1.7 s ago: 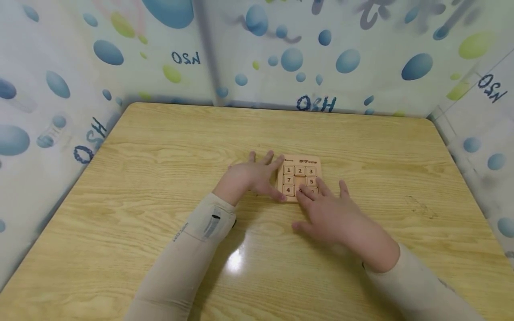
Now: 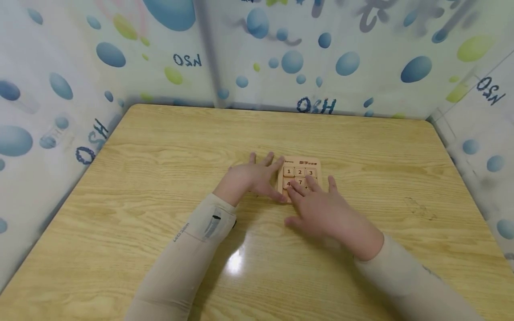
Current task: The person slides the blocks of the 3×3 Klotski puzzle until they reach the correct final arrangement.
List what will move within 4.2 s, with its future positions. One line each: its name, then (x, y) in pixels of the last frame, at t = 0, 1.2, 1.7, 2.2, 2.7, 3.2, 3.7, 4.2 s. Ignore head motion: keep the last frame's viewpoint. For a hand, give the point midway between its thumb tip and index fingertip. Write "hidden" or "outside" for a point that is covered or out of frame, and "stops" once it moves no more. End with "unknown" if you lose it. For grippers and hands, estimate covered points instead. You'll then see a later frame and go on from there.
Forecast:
wooden tile number 6: hidden (300, 192) (289, 191) stops
right hand: (282, 204) (289, 209) (280, 207) (291, 195) unknown

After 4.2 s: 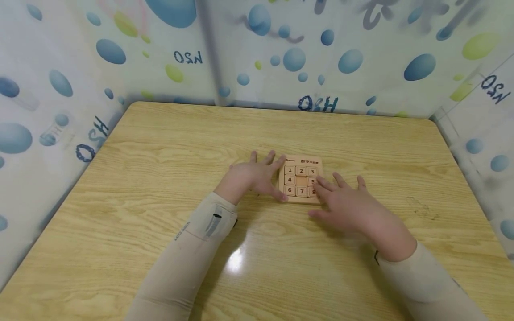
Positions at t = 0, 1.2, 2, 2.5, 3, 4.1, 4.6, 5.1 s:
wooden tile number 5: (313, 182) (302, 181) stops
wooden tile number 6: (290, 190) (290, 190) (290, 190) (290, 190) (290, 190) (290, 190) (291, 190) (302, 191)
wooden tile number 7: (302, 191) (302, 191) (302, 191) (302, 191) (302, 191) (315, 191) stops
wooden tile number 8: (313, 192) (313, 192) (313, 190) (312, 182) stops
right hand: (305, 197) (301, 204) (300, 206) (300, 200) (301, 199) (301, 208) (283, 207) (292, 208)

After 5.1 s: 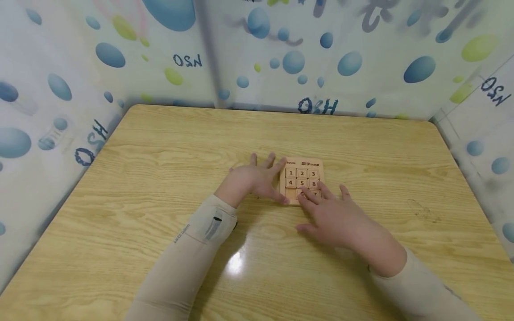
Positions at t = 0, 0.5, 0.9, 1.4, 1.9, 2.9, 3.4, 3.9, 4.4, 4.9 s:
wooden tile number 4: (291, 183) (291, 183) (291, 184) (290, 194) stops
wooden tile number 5: (302, 184) (302, 184) (302, 184) (302, 184) (302, 183) (291, 183) stops
wooden tile number 7: (315, 194) (315, 194) (315, 194) (315, 194) (315, 194) (315, 194) (315, 194) (315, 195) (314, 195) (304, 195)
right hand: (292, 211) (287, 204) (283, 204) (286, 208) (293, 201) (295, 208) (293, 210) (293, 201) (303, 210) (293, 208)

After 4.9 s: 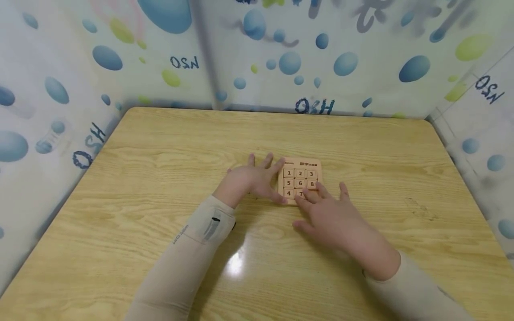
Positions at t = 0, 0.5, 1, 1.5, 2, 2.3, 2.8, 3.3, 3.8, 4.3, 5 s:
wooden tile number 6: (300, 184) (300, 184) (300, 184) (305, 185) (312, 186) (312, 185) (313, 185) (307, 185) (301, 184) stops
wooden tile number 8: (312, 185) (311, 185) (313, 195) (313, 195) (313, 195) (313, 195) (313, 195) (313, 195) (313, 195) (313, 195) hidden
right hand: (291, 208) (300, 199) (298, 208) (294, 201) (301, 202) (301, 206) (303, 202) (296, 201) (294, 204) (296, 207) (291, 199)

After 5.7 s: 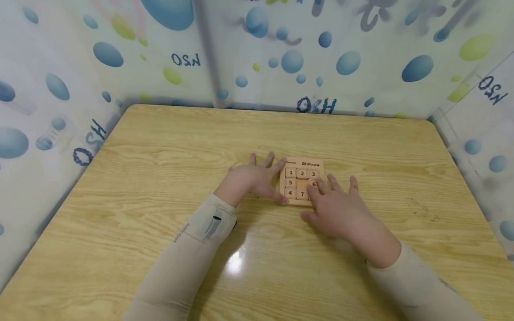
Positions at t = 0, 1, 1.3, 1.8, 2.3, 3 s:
wooden tile number 5: (291, 183) (296, 183) (302, 183) stops
right hand: (299, 198) (285, 199) (292, 201) (281, 208) (288, 200) (294, 210)

